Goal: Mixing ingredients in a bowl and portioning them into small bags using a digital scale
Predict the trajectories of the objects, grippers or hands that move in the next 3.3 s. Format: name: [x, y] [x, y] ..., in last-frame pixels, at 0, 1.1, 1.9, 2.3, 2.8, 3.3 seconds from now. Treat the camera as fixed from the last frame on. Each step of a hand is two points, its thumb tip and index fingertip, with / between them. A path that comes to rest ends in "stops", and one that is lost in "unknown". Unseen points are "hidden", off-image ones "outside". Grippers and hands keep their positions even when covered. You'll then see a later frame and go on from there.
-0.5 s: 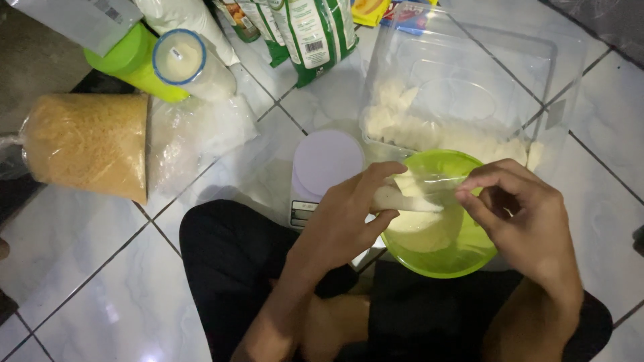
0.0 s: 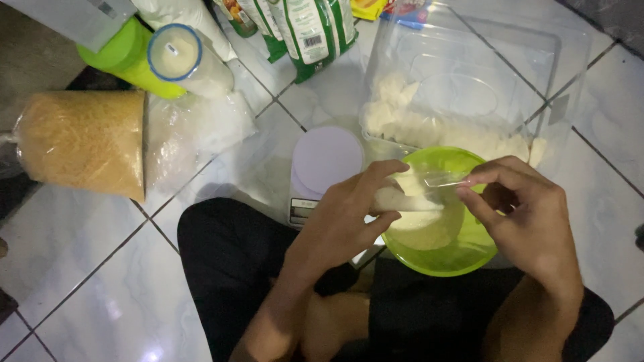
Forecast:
small clear plastic bag of white powder: [411, 198] [404, 194] [421, 205] [406, 190] [394, 219] [336, 160]
left hand: [396, 215]/[404, 171] [391, 213]/[397, 164] [400, 214]/[387, 174] [414, 212]/[402, 172] [390, 209]/[389, 211] [335, 158]/[324, 160]
right hand: [462, 191]/[463, 186] [457, 186]/[460, 186] [519, 202]/[496, 174] [442, 197]/[456, 190] [413, 226]/[419, 197] [435, 199]/[436, 178]

